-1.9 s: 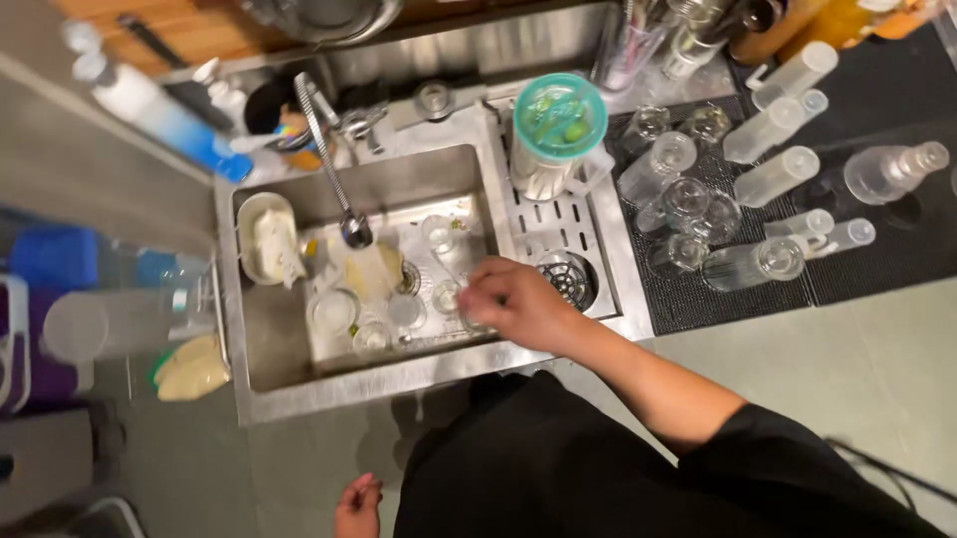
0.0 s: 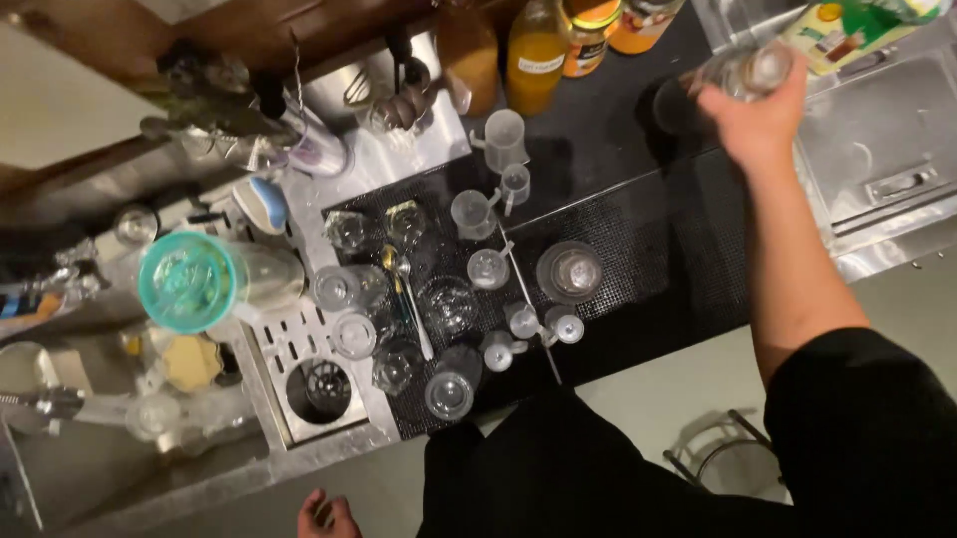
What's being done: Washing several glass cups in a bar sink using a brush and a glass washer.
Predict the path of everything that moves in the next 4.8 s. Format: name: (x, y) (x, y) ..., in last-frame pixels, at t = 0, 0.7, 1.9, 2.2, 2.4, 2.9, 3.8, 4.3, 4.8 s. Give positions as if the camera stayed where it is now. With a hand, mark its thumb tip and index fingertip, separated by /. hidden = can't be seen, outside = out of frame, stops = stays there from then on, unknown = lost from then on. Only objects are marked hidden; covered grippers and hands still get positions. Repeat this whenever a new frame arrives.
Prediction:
clear plastic cocktail shaker: (740, 78) (613, 91) stops
clear plastic cocktail shaker: (570, 272) (597, 279) (681, 98) stops
pair of large plastic measuring cups: (481, 239) (481, 239) (479, 272) (572, 255) (574, 177) (549, 157) stops
pair of small plastic measuring cups: (543, 321) (543, 321) (543, 321) (543, 321) (543, 321) (533, 334) (611, 171) (622, 161) (622, 161)
small plastic measuring cup: (499, 353) (499, 353) (499, 353) (499, 353) (499, 353) (499, 353) (499, 353) (490, 356) (691, 183)
left hand: (343, 506)/(324, 504) outside outside outside outside outside outside (418, 531)/(414, 528) (413, 532)/(409, 529)
right hand: (706, 100)/(765, 54) (587, 311)/(589, 248) (475, 273)/(453, 232) (564, 245)/(539, 192) (571, 172)/(559, 116) (518, 365)/(494, 325) (592, 200)/(586, 137) (496, 380)/(480, 354) (676, 193)/(707, 180)

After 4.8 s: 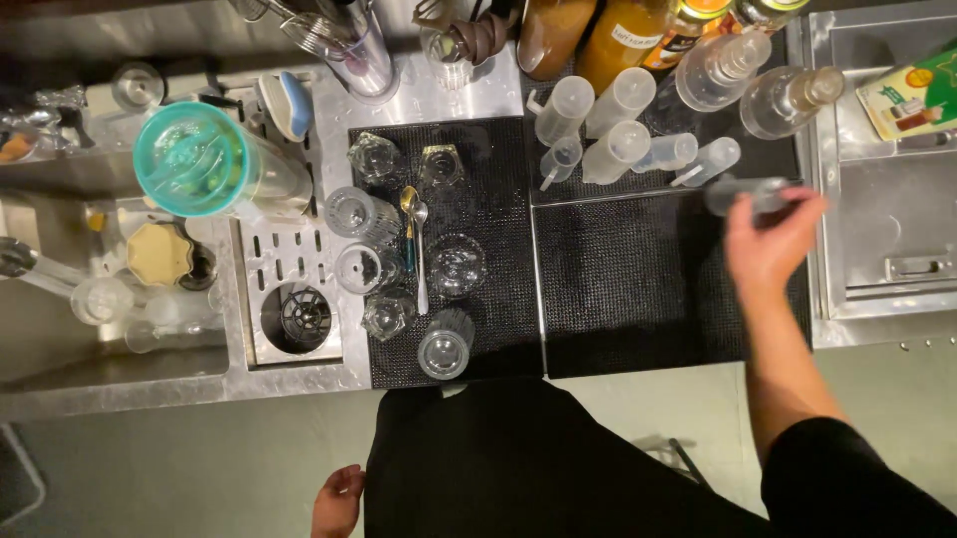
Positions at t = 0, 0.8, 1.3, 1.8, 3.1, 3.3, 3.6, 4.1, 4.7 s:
small plastic measuring cup: (748, 197) (773, 156) (793, 143) (782, 134) hidden hidden hidden hidden hidden
tall clear drinking glass: hidden hidden hidden hidden (203, 293) (212, 303) (214, 311) (190, 306) (113, 298)
left hand: (359, 471)/(354, 467) (342, 498)/(334, 491) unknown
right hand: (736, 203)/(775, 198) (729, 169)/(803, 123) (754, 165)/(837, 117) (707, 181)/(744, 158) unknown

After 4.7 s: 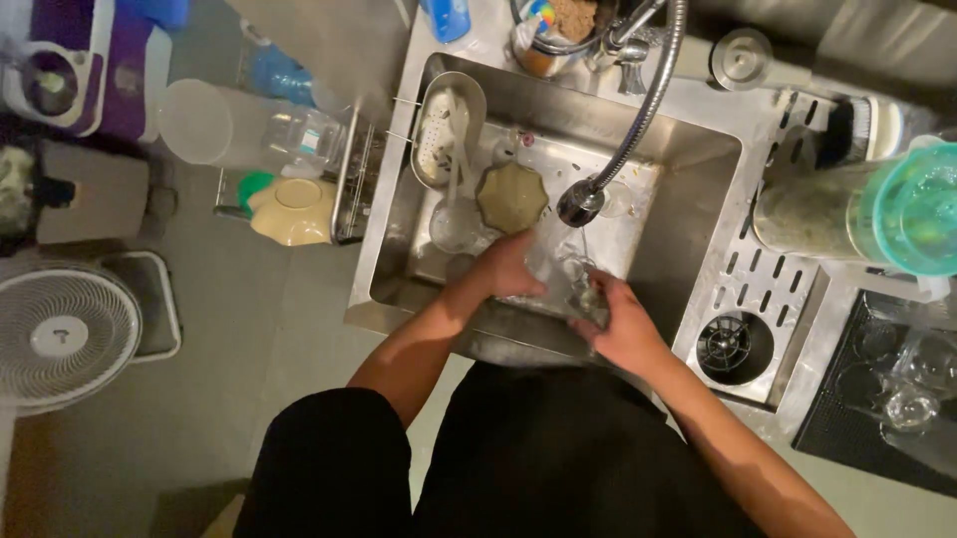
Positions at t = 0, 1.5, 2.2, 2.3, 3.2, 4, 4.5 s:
tall clear drinking glass: (550, 257) (547, 224) (531, 250) (532, 255) (546, 274) (552, 256) (542, 253)
white-handled rainbow sponge brush: (529, 30) hidden (624, 245) (608, 268) (600, 254) (639, 247) (649, 236)
left hand: (539, 288)/(535, 239) (566, 269)/(539, 224) (518, 269)/(514, 218) (518, 271)/(517, 219) (546, 317)/(551, 245) (534, 286)/(538, 219) (525, 280)/(527, 226)

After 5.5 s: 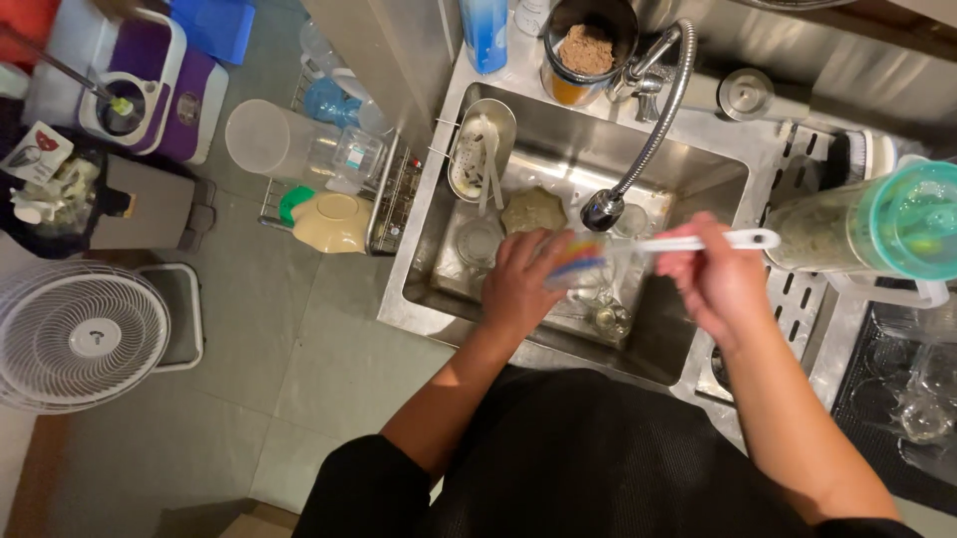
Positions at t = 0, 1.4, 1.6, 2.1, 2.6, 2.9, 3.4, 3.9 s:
tall clear drinking glass: (577, 262) (560, 260) (563, 267) (542, 252) (544, 247) (538, 239) (560, 266) (573, 250)
white-handled rainbow sponge brush: (658, 245) (682, 245) (650, 269) (683, 256) (690, 261) (690, 267) (657, 197) (598, 75)
left hand: (563, 286)/(570, 231) (547, 292)/(552, 233) (554, 296)/(554, 236) (554, 282)/(535, 221) (562, 279)/(530, 219) (560, 271)/(513, 218) (565, 295)/(539, 237) (579, 282)/(556, 239)
right hand: (693, 219)/(670, 239) (709, 234)/(686, 247) (688, 249)/(672, 264) (727, 255)/(699, 262) (736, 259)/(709, 266) (738, 268)/(711, 274) (706, 205)/(679, 206) (665, 165)/(710, 119)

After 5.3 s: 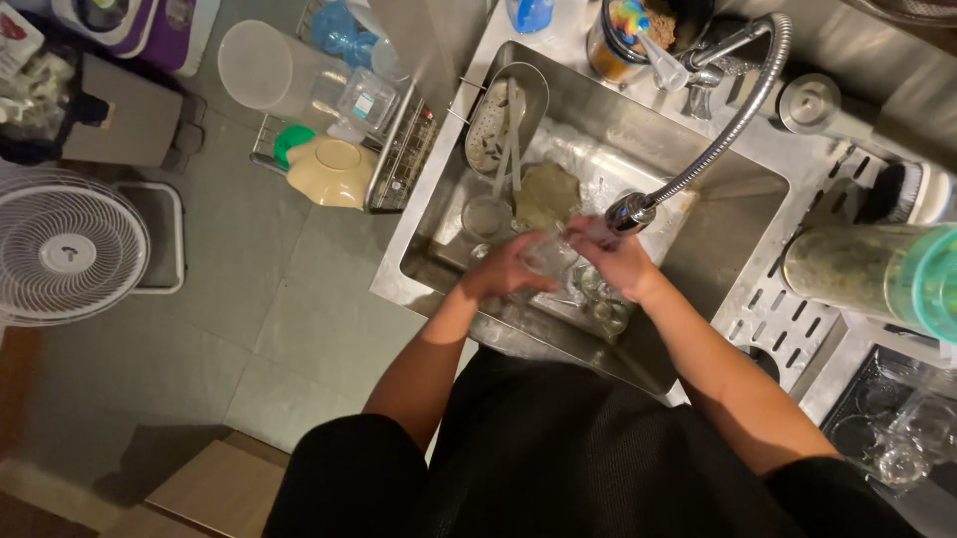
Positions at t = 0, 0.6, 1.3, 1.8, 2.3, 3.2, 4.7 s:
tall clear drinking glass: (550, 257) (568, 256) (580, 265) (578, 268) (580, 270) (584, 265) (592, 255)
left hand: (551, 284)/(544, 235) (559, 290)/(562, 235) (566, 294)/(578, 243) (573, 295)/(575, 248) (592, 302)/(587, 258) (584, 296)/(583, 245) (564, 285)/(576, 246)
right hand: (585, 233)/(577, 224) (583, 255)/(579, 263) (595, 261)/(606, 273) (579, 263)/(587, 272) (583, 255)/(587, 273) (599, 246)/(591, 266) (641, 258)/(638, 262)

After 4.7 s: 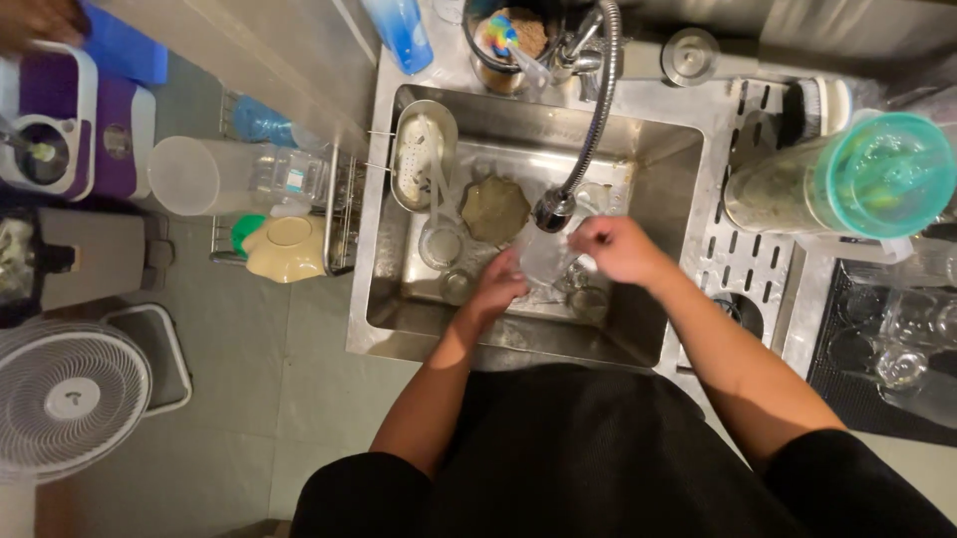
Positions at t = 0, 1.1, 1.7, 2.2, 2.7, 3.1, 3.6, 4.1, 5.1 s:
tall clear drinking glass: (541, 253) (671, 319) (782, 346) (763, 337) outside outside hidden hidden hidden
clear drinking glass: (592, 200) (592, 200) (592, 200) (592, 200) (600, 212) (582, 210) (574, 204) (583, 244) (490, 276)
white-handled rainbow sponge brush: (517, 52) (517, 52) (517, 52) (517, 52) (517, 52) (517, 52) (517, 52) (517, 52) (526, 14)
left hand: (525, 290)/(525, 249) (656, 337)/(676, 278) (550, 263)/(537, 238) (566, 261)/(545, 222) (598, 242)/(582, 185) (587, 221)/(544, 196) (588, 212)/(530, 201) (586, 254)/(555, 213) (505, 282)/(514, 265)
right hand: (576, 244)/(575, 248) (661, 333)/(695, 285) (757, 362)/(807, 330) (740, 353)/(785, 320) outside outside outside (920, 364)/(922, 330) (505, 3)/(522, 11)

